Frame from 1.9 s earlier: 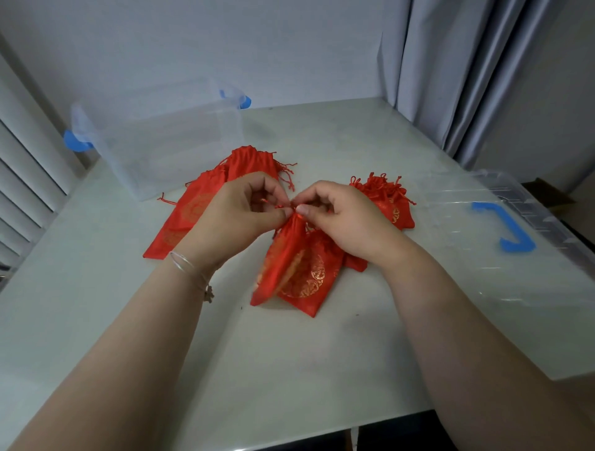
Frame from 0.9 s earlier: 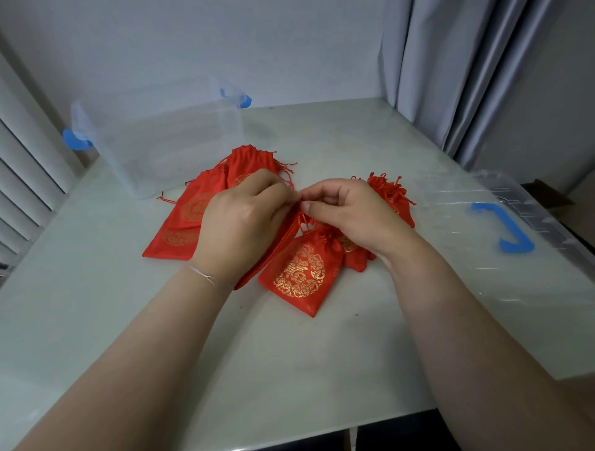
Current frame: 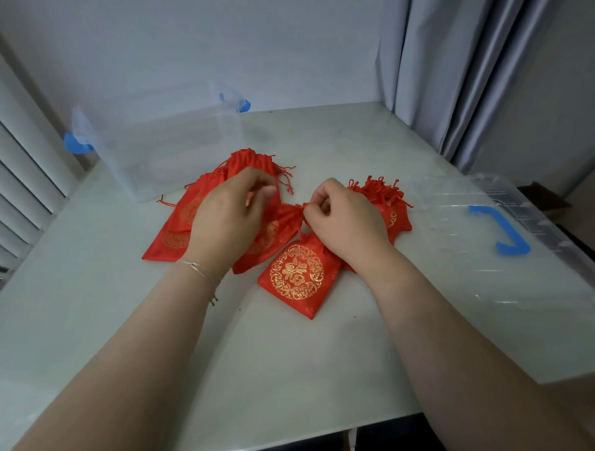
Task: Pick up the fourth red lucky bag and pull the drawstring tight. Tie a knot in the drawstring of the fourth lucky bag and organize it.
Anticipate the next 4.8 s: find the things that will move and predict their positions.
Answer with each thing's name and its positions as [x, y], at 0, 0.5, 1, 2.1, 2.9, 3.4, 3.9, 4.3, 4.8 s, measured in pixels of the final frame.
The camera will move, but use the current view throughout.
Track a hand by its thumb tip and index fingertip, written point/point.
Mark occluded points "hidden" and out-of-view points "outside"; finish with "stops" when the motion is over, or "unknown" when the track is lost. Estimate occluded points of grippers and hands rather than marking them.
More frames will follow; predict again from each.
red lucky bag with gold emblem: [267, 237] [261, 240] [254, 255] stops
red lucky bag with gold emblem: [249, 166] [253, 189] [281, 172] [285, 238] [285, 254] [291, 272] [292, 290] [292, 283] [296, 275]
left hand: [268, 182]/[269, 181] [250, 204]/[244, 181] [268, 185]/[265, 179] [233, 186]/[245, 203] [265, 172]/[276, 191] [289, 197]/[282, 220] [297, 228]/[306, 241] [297, 215]/[301, 227] [288, 208]/[299, 221]
right hand: [309, 203]/[312, 204] [296, 203]/[304, 196] [310, 167]/[317, 201] [357, 162]/[332, 185] [318, 171]/[312, 202] [293, 191]/[280, 187] [292, 185]/[283, 183] [283, 207]/[281, 196] [303, 202]/[307, 207]

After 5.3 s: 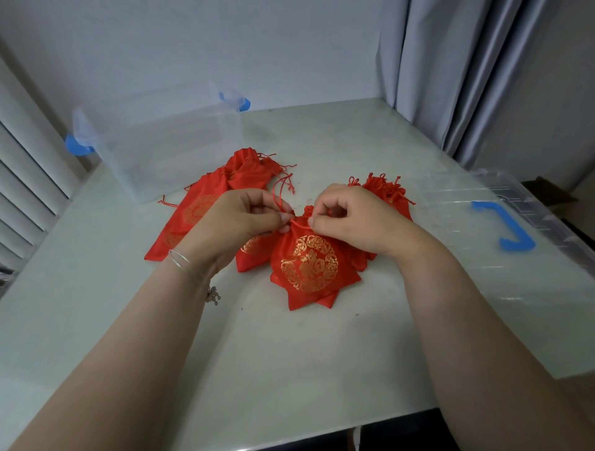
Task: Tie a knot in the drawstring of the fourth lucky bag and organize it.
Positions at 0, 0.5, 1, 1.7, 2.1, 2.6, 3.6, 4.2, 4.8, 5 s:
red lucky bag with gold emblem: [311, 262] [315, 270] [309, 267] [306, 257] [294, 265] [301, 269] [297, 267] [279, 258] [282, 266] [283, 264]
left hand: [288, 220]/[289, 212] [293, 223]/[297, 213] [290, 204]/[296, 198] [299, 197]/[298, 200] [290, 201]/[284, 222] [301, 222]/[295, 219] [293, 219]/[292, 214] [281, 205]/[286, 201] [297, 212]/[303, 207] [297, 210]/[306, 206]
right hand: [304, 220]/[311, 227] [307, 219]/[303, 211] [304, 210]/[293, 204] [316, 202]/[315, 205] [293, 207]/[290, 205] [296, 201]/[281, 198] [300, 218]/[290, 218] [295, 200]/[291, 198] [307, 218]/[305, 215] [310, 214]/[309, 212]

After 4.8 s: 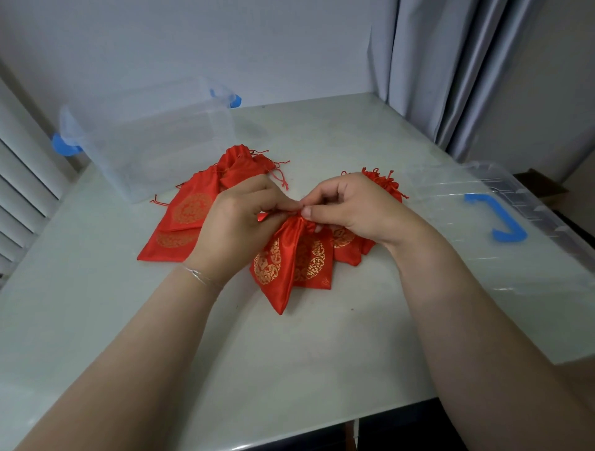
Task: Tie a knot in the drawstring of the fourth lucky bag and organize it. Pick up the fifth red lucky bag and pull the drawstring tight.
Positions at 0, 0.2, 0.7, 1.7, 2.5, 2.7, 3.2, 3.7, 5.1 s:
red lucky bag with gold emblem: [276, 262] [278, 260] [288, 248] [282, 208] hidden hidden hidden [281, 185] [281, 185]
red lucky bag with gold emblem: [193, 206] [193, 206] [193, 206] [194, 191] [273, 232] [274, 228] [308, 225] [312, 242] [312, 263]
left hand: [290, 208]/[296, 202] [289, 206]/[298, 201] [283, 200]/[286, 197] [224, 201]/[215, 208] [245, 168]/[264, 180] [234, 172]/[248, 190] [233, 186]/[246, 204] [243, 167]/[261, 192] [287, 211]/[289, 211]
right hand: [300, 214]/[298, 210] [304, 210]/[302, 208] [305, 192]/[307, 191] [271, 240]/[279, 202] [281, 192]/[289, 213] [306, 175]/[306, 203] [368, 145]/[352, 163] [309, 170]/[316, 200] [293, 199]/[291, 206]

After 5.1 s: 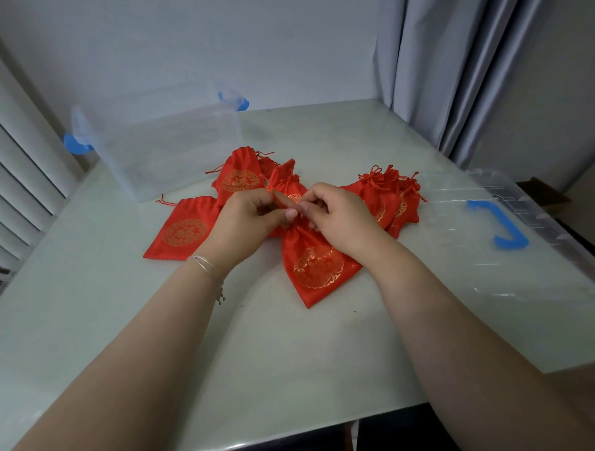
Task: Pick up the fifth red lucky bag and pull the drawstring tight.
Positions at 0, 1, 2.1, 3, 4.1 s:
red lucky bag with gold emblem: [316, 264] [302, 264] [324, 261] [297, 275] [310, 261]
left hand: [293, 213]/[295, 213] [289, 214]/[299, 207] [291, 206]/[299, 211] [282, 207]/[284, 217] [284, 213]/[283, 211]
right hand: [299, 202]/[297, 208] [302, 211]/[295, 207] [313, 207]/[312, 208] [289, 210]/[286, 209] [294, 204]/[297, 214]

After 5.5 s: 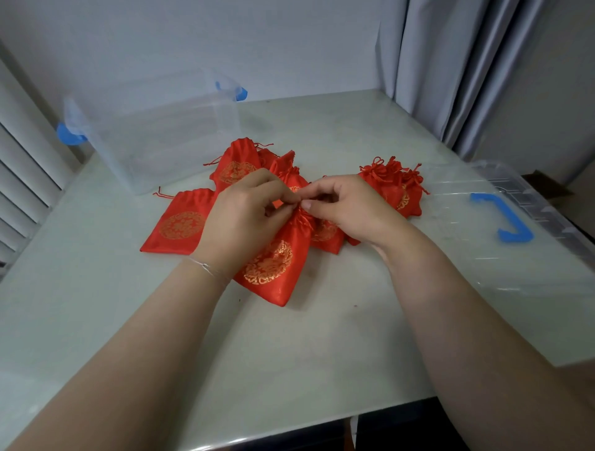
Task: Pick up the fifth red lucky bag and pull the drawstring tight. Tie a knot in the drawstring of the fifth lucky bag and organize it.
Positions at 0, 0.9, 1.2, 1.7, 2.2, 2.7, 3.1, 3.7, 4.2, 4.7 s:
red lucky bag with gold emblem: [292, 181] [292, 181] [292, 181] [292, 181] [292, 204] [308, 228] [309, 239] stops
red lucky bag with gold emblem: [274, 260] [279, 235] [284, 237] [276, 278] stops
red lucky bag with gold emblem: [181, 223] [181, 223] [194, 218] [212, 197] [239, 217] [226, 222] [245, 228] [245, 239] [245, 233] [239, 241]
left hand: [291, 202]/[291, 200] [270, 181]/[275, 184] [199, 204]/[174, 195] [209, 163]/[197, 135] [236, 163]/[245, 170] [226, 183]/[235, 174] [257, 178]/[262, 169] [236, 168]/[226, 184] [250, 172]/[263, 183] [230, 186]/[236, 190]
right hand: [300, 206]/[290, 195] [321, 188]/[320, 186] [330, 179]/[325, 169] [317, 173]/[314, 161] [292, 225]/[294, 203] [297, 235]/[318, 235] [278, 207]/[280, 209] [287, 213]/[293, 222] [286, 207]/[290, 218] [286, 200]/[295, 218]

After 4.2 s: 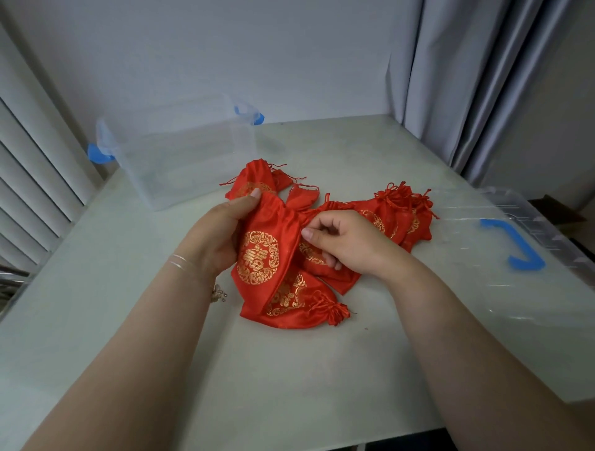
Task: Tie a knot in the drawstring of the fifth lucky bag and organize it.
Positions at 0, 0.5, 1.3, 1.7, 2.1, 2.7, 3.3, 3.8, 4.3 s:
red lucky bag with gold emblem: [262, 254] [256, 261] [272, 281] [283, 300] [289, 280] [311, 270] [316, 279] [283, 269] [287, 265]
left hand: [267, 194]/[278, 205] [246, 206]/[252, 210] [293, 212]/[292, 218] [305, 238]/[314, 249] [301, 222]/[299, 228] [294, 223]/[294, 216] [308, 231]/[301, 221] [294, 212]/[304, 208] [305, 218]/[311, 217]
right hand: [300, 228]/[303, 239] [302, 223]/[310, 240] [300, 212]/[302, 222] [300, 208]/[307, 221] [293, 235]/[299, 230] [305, 221]/[309, 226] [311, 223]/[305, 220] [312, 210]/[309, 215] [317, 221]/[314, 220]

